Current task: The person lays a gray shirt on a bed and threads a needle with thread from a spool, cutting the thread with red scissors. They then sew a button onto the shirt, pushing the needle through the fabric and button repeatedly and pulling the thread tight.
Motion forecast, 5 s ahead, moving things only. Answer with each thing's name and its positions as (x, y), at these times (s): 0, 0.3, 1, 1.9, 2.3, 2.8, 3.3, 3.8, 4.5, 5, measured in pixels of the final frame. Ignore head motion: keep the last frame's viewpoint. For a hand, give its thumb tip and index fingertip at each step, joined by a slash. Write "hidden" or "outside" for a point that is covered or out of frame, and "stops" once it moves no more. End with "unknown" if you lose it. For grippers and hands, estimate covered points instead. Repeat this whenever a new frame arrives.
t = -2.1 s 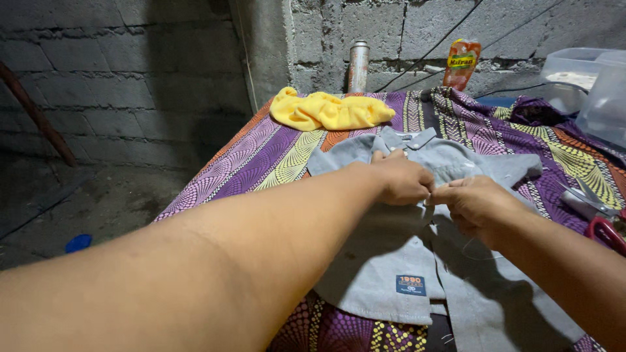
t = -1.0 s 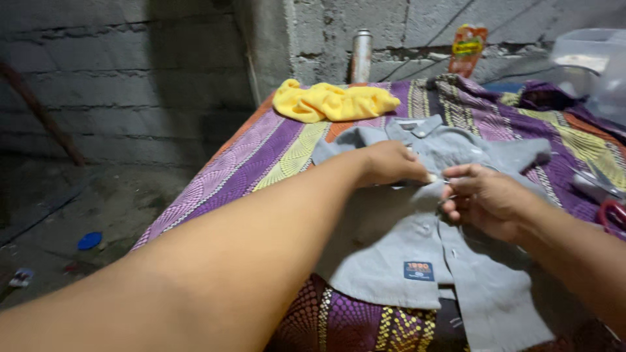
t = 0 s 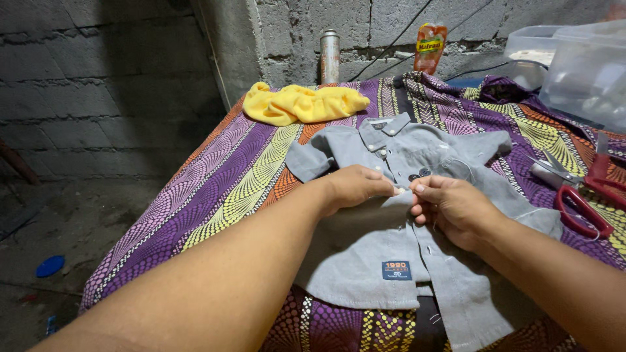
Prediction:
small white button: (401, 191) (403, 191) (404, 191) (401, 198) (400, 201) (397, 200) (394, 198) (390, 201) stops
needle with white thread: (409, 190) (411, 191) (411, 191) (407, 196) (404, 197) (398, 192) (398, 194) (392, 197) (432, 135) (432, 163)
left hand: (398, 194)/(395, 199) (399, 194)/(397, 200) (396, 193)/(396, 199) (394, 200)/(394, 205) (394, 204)/(394, 211) (394, 202)/(388, 212) (389, 197)/(381, 200) (385, 204)/(381, 209) stops
right hand: (419, 184)/(412, 190) (418, 185)/(411, 190) (415, 186)/(409, 190) (412, 208)/(405, 203) (411, 205)/(407, 191) (397, 198)/(402, 186) (400, 217)/(404, 196) (403, 205)/(399, 198) (452, 130)/(447, 132) (464, 183)/(449, 175)

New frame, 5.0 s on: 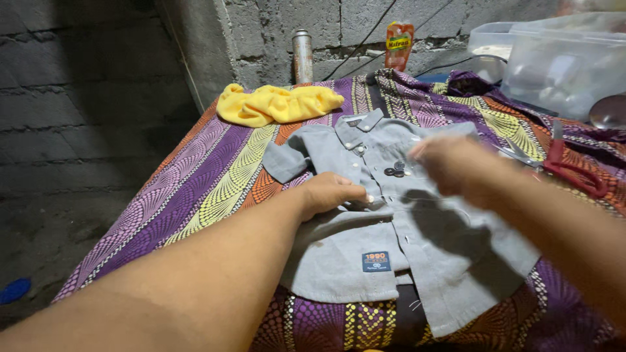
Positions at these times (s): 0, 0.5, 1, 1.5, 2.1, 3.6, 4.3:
needle with white thread: (408, 156) (402, 179) (507, 131) (410, 174) (380, 203) stops
right hand: (438, 175)/(424, 167) (406, 180)/(408, 179) (510, 123)/(516, 128) (421, 177)/(420, 178) (385, 207)/(388, 203) (383, 205)/(385, 202) (380, 198)/(386, 196)

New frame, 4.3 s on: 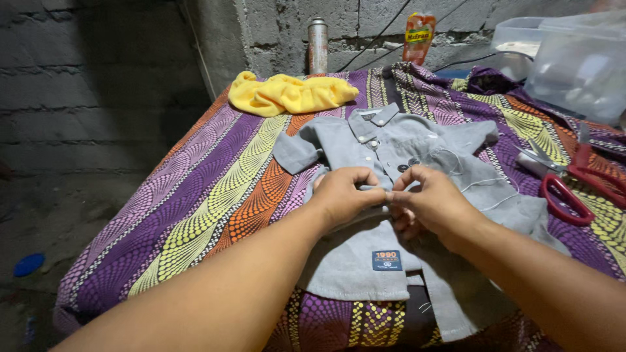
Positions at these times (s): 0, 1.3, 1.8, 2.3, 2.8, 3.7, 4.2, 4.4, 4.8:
needle with white thread: (388, 198) (565, 125) (392, 191) (446, 175) (508, 164) (394, 190) (389, 187) stops
left hand: (384, 197)/(373, 195) (372, 183)/(370, 189) (374, 195)/(373, 200) stops
right hand: (390, 195)/(396, 194) (576, 105)/(557, 102) (403, 198)/(394, 197) (452, 179)/(454, 177) (516, 164)/(516, 159) (398, 195)/(393, 194) (391, 199)/(387, 200) stops

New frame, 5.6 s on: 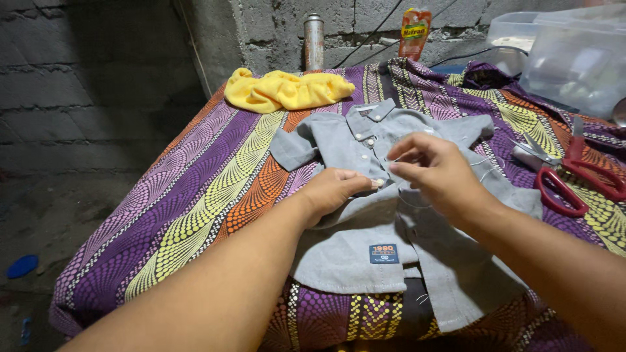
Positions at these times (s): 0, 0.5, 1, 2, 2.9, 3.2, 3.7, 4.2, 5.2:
needle with white thread: (384, 174) (377, 183) (588, 68) (482, 96) (392, 186) (389, 192) (386, 193) stops
right hand: (391, 174)/(389, 165) (386, 178)/(384, 174) (586, 25)/(576, 24) (486, 91)/(519, 95) (400, 185)/(396, 183) (399, 191)/(395, 185) (394, 196)/(392, 190) (387, 197)/(388, 192) (383, 191)/(391, 182)

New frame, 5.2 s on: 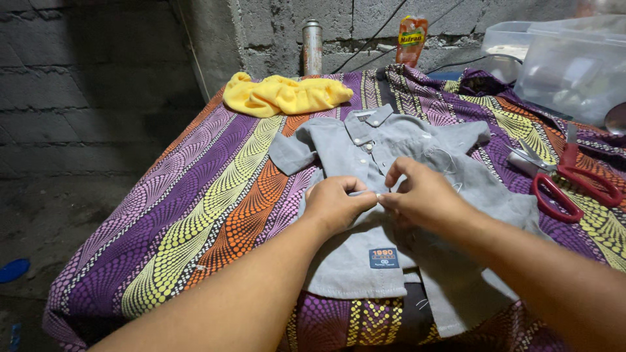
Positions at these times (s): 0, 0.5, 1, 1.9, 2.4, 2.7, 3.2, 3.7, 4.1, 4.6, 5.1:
needle with white thread: (379, 198) (392, 183) (427, 156) (400, 188) (478, 148) (478, 149) (478, 139) (394, 192) (387, 187) stops
left hand: (375, 199)/(364, 200) (374, 188)/(375, 187) (374, 180)/(374, 180) (367, 186)/(368, 193) (369, 187)/(369, 195) (370, 189)/(371, 197) stops
right hand: (381, 195)/(389, 186) (388, 175)/(393, 181) (442, 149)/(445, 151) (406, 184)/(406, 186) (479, 147)/(486, 149) (479, 150)/(487, 157) (480, 136)/(480, 140) (402, 193)/(399, 193) (393, 201)/(386, 197) stops

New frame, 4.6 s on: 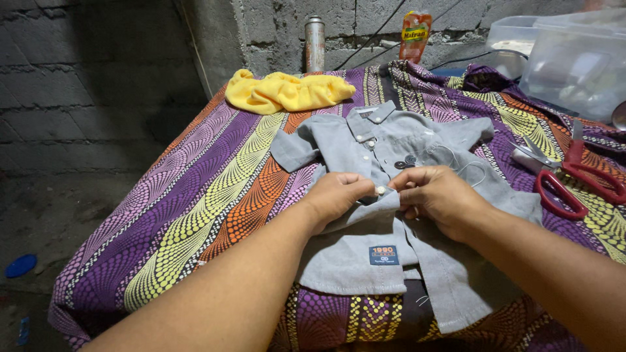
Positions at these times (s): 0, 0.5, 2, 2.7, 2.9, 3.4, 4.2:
needle with white thread: (387, 187) (388, 184) (389, 185) (379, 189) (379, 182) (595, 69) (403, 192)
right hand: (396, 200)/(388, 195) (396, 199)/(388, 192) (395, 195)/(393, 182) (388, 191)/(385, 185) (384, 183)/(382, 179) (588, 38)/(588, 50) (406, 190)/(414, 194)

